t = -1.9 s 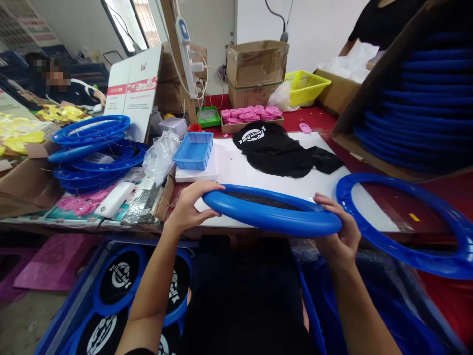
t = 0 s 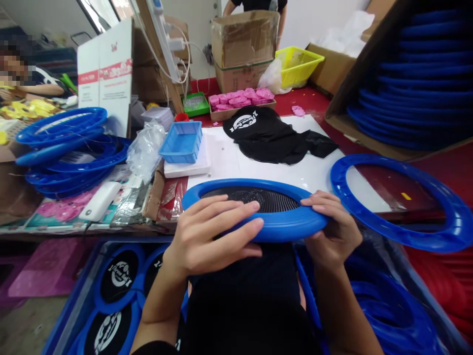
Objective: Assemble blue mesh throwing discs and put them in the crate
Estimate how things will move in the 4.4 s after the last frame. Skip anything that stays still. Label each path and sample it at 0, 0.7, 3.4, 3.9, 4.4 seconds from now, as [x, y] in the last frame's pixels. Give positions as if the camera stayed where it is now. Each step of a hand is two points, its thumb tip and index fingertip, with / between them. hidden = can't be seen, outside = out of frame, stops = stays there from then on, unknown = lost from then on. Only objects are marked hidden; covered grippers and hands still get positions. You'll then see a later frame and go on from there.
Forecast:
blue throwing disc with black mesh and white logo: [255, 208] [238, 205] hidden outside outside
left hand: [248, 242]/[251, 214] [188, 212]/[189, 191] unknown
right hand: [303, 227]/[313, 207] [283, 233]/[290, 201] [221, 242]/[224, 233] [223, 242]/[224, 236] [228, 239]/[228, 235]

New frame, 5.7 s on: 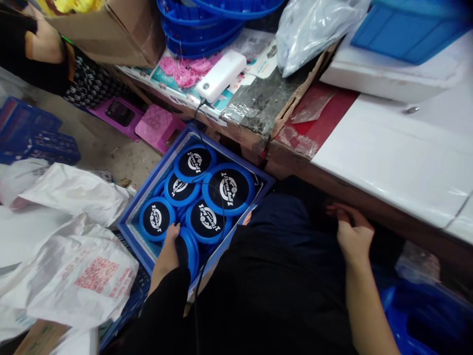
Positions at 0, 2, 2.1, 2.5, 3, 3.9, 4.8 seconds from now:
right hand: [337, 210]/[332, 206] [330, 208]/[323, 205] [330, 208]/[324, 205] [330, 208]/[323, 206] [332, 209]/[325, 207] [331, 209]/[325, 206] outside

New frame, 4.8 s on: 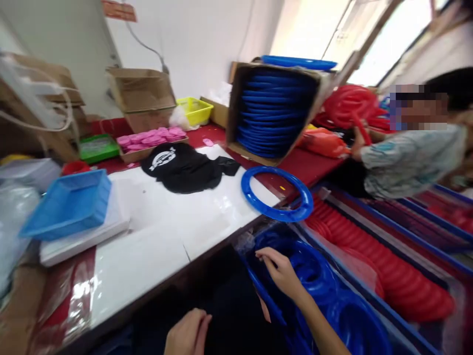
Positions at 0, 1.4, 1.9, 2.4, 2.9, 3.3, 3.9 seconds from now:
blue plastic ring frame: [276, 193] [197, 266] [188, 292] [203, 294] [208, 279] [213, 286] [209, 262]
right hand: [265, 256]/[257, 257] [245, 270]/[234, 264] [209, 217]/[207, 218] [227, 170]/[228, 157] [208, 263]/[209, 260] [206, 261]/[200, 256] [212, 289]/[203, 253]

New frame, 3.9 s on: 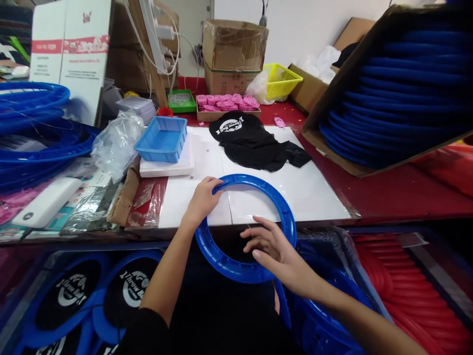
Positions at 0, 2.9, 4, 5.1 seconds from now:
blue plastic ring frame: [245, 227] [249, 199] [259, 208] [249, 193]
left hand: [220, 189]/[225, 183] [213, 188]/[217, 182] [234, 233]/[231, 212] [214, 222]/[219, 214]

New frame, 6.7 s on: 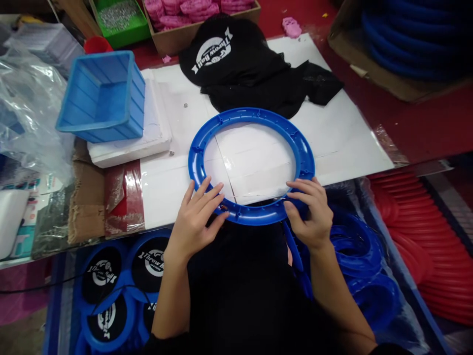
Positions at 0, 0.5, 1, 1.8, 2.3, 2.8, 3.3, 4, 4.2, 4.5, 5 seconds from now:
blue plastic ring frame: [251, 166] [246, 163] [246, 162] [244, 160] [244, 159] [244, 160] [243, 159] [241, 161] [242, 161] [241, 161] [238, 166]
left hand: [226, 212]/[228, 197] [234, 203]/[238, 205] [236, 204]/[237, 204] [238, 202]/[239, 207] [238, 200]/[237, 203] [238, 200]/[243, 202] [248, 204]/[253, 201] [252, 200]/[254, 205] [253, 201]/[255, 205] [264, 202]/[267, 200] [257, 202]/[265, 202]
right hand: [284, 201]/[284, 198] [274, 197]/[261, 192] [253, 206]/[242, 203] [247, 204]/[245, 209] [249, 202]/[245, 207] [267, 199]/[263, 204] [264, 201]/[259, 199] [275, 193]/[274, 192] [275, 194]/[275, 191] [275, 196]/[271, 191] [286, 194]/[286, 199]

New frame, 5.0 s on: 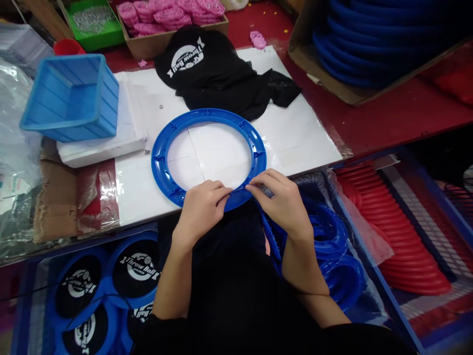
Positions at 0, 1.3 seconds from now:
left hand: [227, 193]/[235, 193] [229, 200]/[231, 203]

